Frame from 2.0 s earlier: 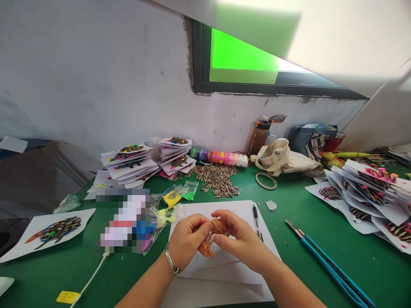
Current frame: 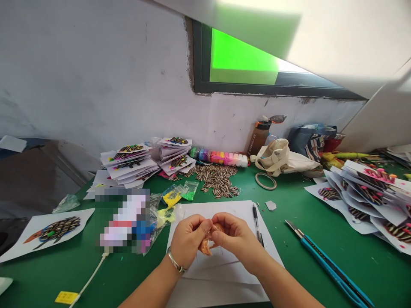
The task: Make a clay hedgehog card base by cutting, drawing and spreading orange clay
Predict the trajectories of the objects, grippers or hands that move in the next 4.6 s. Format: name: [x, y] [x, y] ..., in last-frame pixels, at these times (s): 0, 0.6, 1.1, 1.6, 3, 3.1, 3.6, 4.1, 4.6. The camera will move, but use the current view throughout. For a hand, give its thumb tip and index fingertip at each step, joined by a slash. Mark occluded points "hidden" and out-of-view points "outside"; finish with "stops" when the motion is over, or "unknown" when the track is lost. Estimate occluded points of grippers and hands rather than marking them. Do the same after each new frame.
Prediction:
small clear bag of orange clay: [207, 240] [207, 234] [212, 234] [213, 235] [211, 228] [212, 228] [208, 227] [212, 229] [211, 229]
left hand: [213, 220]/[211, 232] [213, 217]/[212, 230] [215, 219]/[216, 230] [216, 219]/[215, 233] [213, 217]/[212, 226] [214, 217]/[213, 227] [210, 214]/[208, 223] [211, 215]/[207, 229] [212, 216]/[210, 229]
right hand: [211, 232]/[211, 227] [213, 229]/[210, 223] [213, 228]/[212, 222] [214, 237]/[218, 232] [213, 231]/[218, 230] [214, 229]/[219, 231] [214, 230]/[214, 224] [210, 235]/[210, 231] [211, 231]/[215, 230]

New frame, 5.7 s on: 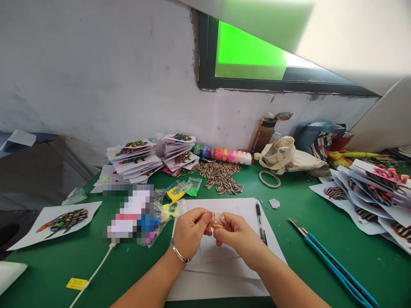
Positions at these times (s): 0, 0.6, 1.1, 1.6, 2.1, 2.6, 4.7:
small clear bag of orange clay: [213, 223] [206, 208] stops
left hand: [213, 212]/[214, 223] [201, 201]/[203, 214] [203, 201]/[204, 215] [199, 198]/[199, 212] [191, 192]/[191, 198] [198, 195]/[213, 201] [206, 207]/[222, 199]
right hand: [214, 230]/[221, 232] [230, 207]/[233, 215] [230, 209]/[228, 204] [224, 213]/[226, 221] [233, 204]/[230, 205] [223, 211]/[216, 196] [193, 245]/[200, 205]

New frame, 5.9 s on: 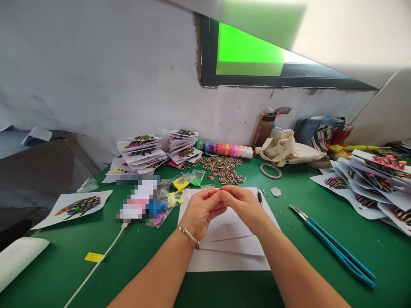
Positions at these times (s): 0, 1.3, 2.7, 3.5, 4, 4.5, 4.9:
piece of orange clay: hidden [224, 196] [230, 208] [232, 208] [230, 202] stops
left hand: [224, 192]/[225, 192] [228, 197]/[227, 201] [230, 200]/[227, 207] [232, 200]/[229, 208] [229, 198]/[227, 207] [232, 200]/[233, 208] [229, 196]/[231, 209]
right hand: [222, 193]/[217, 191] [226, 196]/[225, 201] [230, 196]/[229, 209] [230, 197]/[228, 204] [225, 208]/[229, 214] [229, 203]/[228, 214] [232, 200]/[235, 211]

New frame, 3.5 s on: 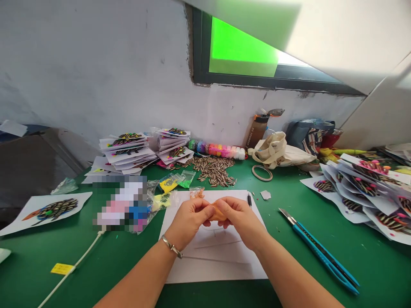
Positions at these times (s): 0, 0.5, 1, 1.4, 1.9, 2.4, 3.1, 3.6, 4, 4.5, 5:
piece of orange clay: [218, 214] [216, 208] [214, 205] [214, 207] [216, 208] [217, 208] [218, 205] [218, 206] [219, 209] stops
right hand: [217, 202]/[215, 210] [210, 214]/[215, 220] [215, 209]/[214, 221] [218, 206]/[221, 218] [219, 206]/[213, 210] [222, 204]/[221, 211] [217, 212]/[213, 210] [216, 213]/[212, 211] [216, 216]/[217, 224] [218, 212]/[220, 220] [220, 207]/[224, 218]

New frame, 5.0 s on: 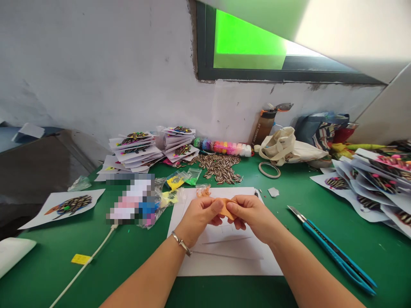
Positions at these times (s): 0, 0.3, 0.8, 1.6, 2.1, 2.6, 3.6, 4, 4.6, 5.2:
left hand: [223, 200]/[228, 212] [224, 201]/[223, 210] [225, 200]/[221, 214] [221, 198]/[222, 212] [213, 189]/[220, 208] [209, 208]/[210, 213] [205, 211]/[212, 211] [205, 213]/[213, 211] [203, 213]/[211, 210] [206, 218]/[213, 223]
right hand: [227, 203]/[231, 214] [225, 207]/[229, 218] [227, 203]/[225, 213] [228, 201]/[226, 204] [230, 200]/[230, 206] [228, 206]/[227, 213] [222, 204]/[219, 209] [224, 203]/[221, 209] [224, 205]/[221, 210] [227, 204]/[226, 207]

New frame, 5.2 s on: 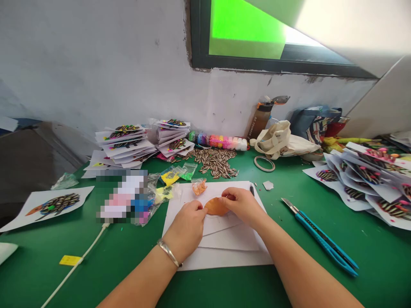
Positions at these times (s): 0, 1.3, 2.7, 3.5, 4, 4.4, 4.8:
left hand: [202, 214]/[209, 218] [202, 214]/[207, 220] [196, 209]/[204, 211] stops
right hand: [223, 199]/[222, 202] [239, 203]/[227, 206] [243, 203]/[228, 205] [246, 207]/[230, 209] [246, 212]/[228, 213] [246, 211]/[228, 214] [246, 215]/[229, 220]

